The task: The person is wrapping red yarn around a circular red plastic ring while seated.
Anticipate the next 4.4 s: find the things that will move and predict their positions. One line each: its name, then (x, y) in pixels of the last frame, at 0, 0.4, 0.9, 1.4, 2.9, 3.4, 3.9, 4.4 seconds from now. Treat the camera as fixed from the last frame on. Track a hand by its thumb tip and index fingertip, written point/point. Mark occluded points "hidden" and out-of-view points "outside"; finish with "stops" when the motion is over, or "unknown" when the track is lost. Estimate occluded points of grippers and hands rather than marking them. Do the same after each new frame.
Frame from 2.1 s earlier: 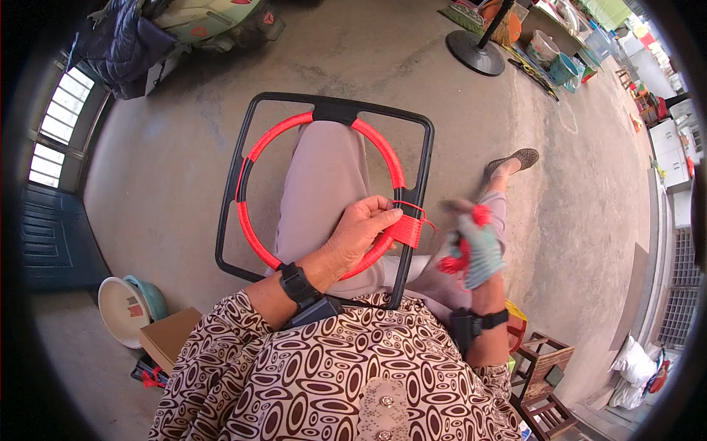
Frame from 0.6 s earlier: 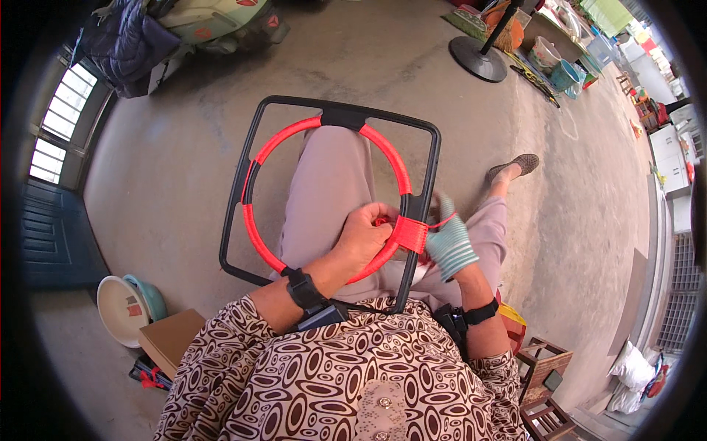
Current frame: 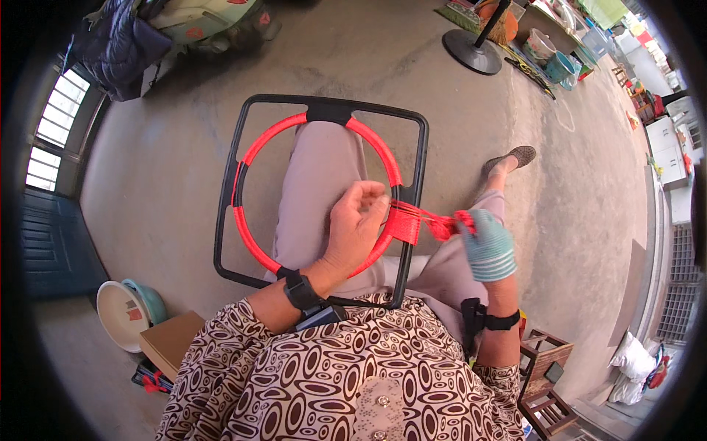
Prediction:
bundle of red yarn: (452, 225) (496, 239) (449, 242) (495, 254) (557, 258) (448, 230) (419, 268) (384, 197)
left hand: (380, 197)/(379, 190) (392, 204)/(395, 208) (395, 208)/(398, 216) (395, 209)/(399, 218) (391, 202)/(397, 199) (398, 212)/(397, 208) (391, 211)/(396, 211) (384, 204)/(388, 196)
right hand: (468, 226)/(471, 219) (516, 214)/(508, 213) (473, 205)/(459, 220) (515, 224)/(503, 229) (577, 253)/(572, 240) (430, 224)/(430, 236) (423, 278)/(417, 263) (416, 210)/(431, 176)

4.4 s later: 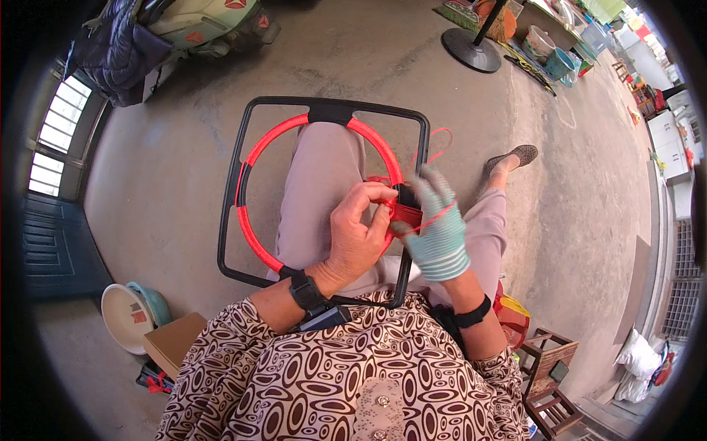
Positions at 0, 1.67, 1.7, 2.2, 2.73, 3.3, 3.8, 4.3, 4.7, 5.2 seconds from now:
bundle of red yarn: (383, 196) (465, 243) (473, 244) (526, 195) (383, 179) (545, 235) (448, 234) (490, 229) (405, 273) (383, 183)
left hand: (384, 204)/(387, 195) (398, 204)/(401, 213) (397, 203)/(400, 212) (383, 189)/(396, 200) (386, 206)/(393, 197) (390, 200)/(397, 195) (392, 204)/(396, 200) (397, 207)/(396, 206) (391, 209)/(396, 206) (388, 207)/(392, 199)
right hand: (416, 209)/(430, 175) (493, 203)/(477, 211) (498, 204)/(480, 210) (520, 190)/(529, 179) (415, 214)/(408, 210) (570, 236)/(558, 214) (439, 213)/(434, 222) (483, 221)/(476, 226) (412, 269)/(406, 250) (414, 214)/(431, 174)

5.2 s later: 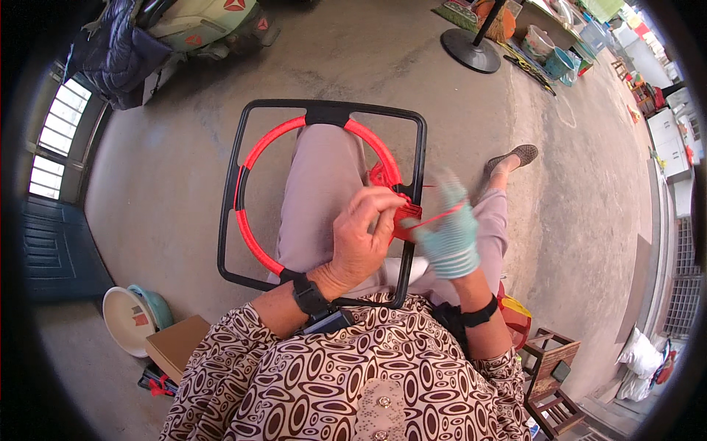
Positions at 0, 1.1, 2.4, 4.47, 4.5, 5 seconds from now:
bundle of red yarn: (386, 185) (434, 234) (437, 232) (392, 199) (392, 199) (516, 261)
left hand: (391, 209)/(394, 201) (392, 197)/(396, 202) (401, 211)/(406, 218) (389, 211)/(390, 200) (389, 211)/(390, 199) (401, 214)/(408, 207)
right hand: (416, 216)/(433, 176) (430, 215)/(422, 225) (427, 216)/(428, 226) (412, 233)/(406, 224) (412, 233)/(405, 225) (553, 237)/(536, 220)

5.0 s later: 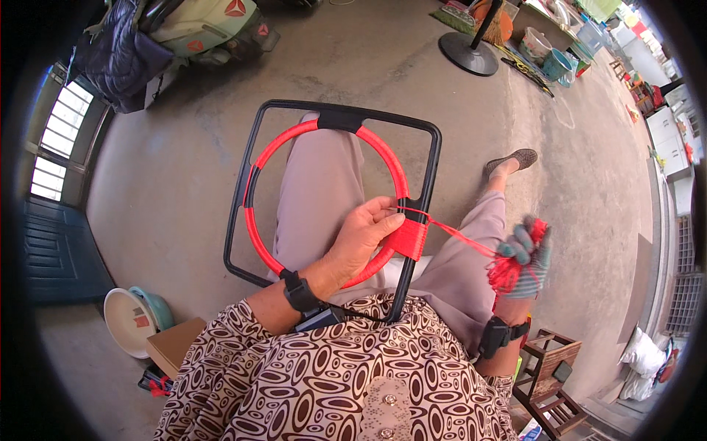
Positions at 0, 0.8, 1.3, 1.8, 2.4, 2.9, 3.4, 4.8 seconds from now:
bundle of red yarn: (514, 259) (472, 249) (450, 236) (556, 264) (425, 272) (387, 210) (542, 228) (484, 198)
left hand: (399, 214)/(406, 207) (397, 215)/(398, 214) (402, 216)/(402, 217) (395, 208)/(400, 219) (394, 222)/(396, 217) (388, 217)/(390, 203) (392, 206)/(394, 203) (396, 205)/(404, 216)
right hand: (551, 234)/(533, 218) (489, 206)/(481, 206) (430, 235)/(430, 213) (565, 255)/(555, 248) (401, 249)/(409, 214) (401, 220)/(406, 186) (550, 231)/(542, 223) (468, 199)/(475, 195)

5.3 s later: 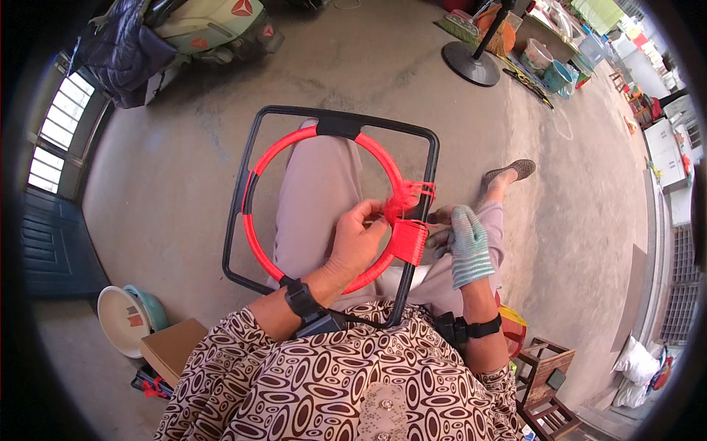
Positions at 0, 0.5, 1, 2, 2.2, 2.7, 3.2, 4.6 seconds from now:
bundle of red yarn: (400, 202) (378, 203) (533, 240) (453, 237) (453, 240) (553, 283) (386, 224) (447, 254)
left hand: (387, 217)/(393, 210) (390, 217)/(398, 212) (398, 219)/(403, 215) (401, 225)/(401, 220) (400, 220)/(401, 221) (393, 215)/(399, 221) (392, 224)/(393, 218) (388, 211)/(394, 209)
right hand: (452, 210)/(445, 211) (422, 229)/(415, 225) (556, 247)/(545, 225) (432, 235)/(430, 246) (445, 239)/(441, 247) (570, 268)/(563, 261) (426, 223)/(444, 195) (449, 227)/(437, 236)

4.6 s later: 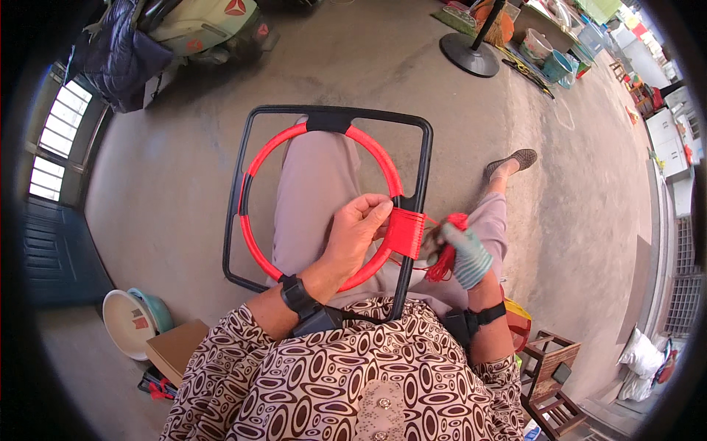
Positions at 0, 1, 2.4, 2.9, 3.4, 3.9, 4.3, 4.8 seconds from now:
bundle of red yarn: (447, 248) (441, 235) (380, 180) (420, 206) (546, 258) (454, 235) (529, 266) (433, 288)
left hand: (385, 206)/(391, 203) (391, 211)/(406, 220) (381, 203)/(394, 204) (388, 207)/(398, 211) (392, 210)/(400, 207) (399, 216)/(399, 212) (392, 208)/(401, 220) (395, 218)/(399, 218)
right hand: (448, 221)/(436, 230) (425, 218)/(431, 233) (446, 212)/(453, 198) (432, 226)/(429, 222) (569, 245)/(560, 233) (440, 225)/(437, 229) (553, 237)/(546, 236) (425, 272)/(420, 247)

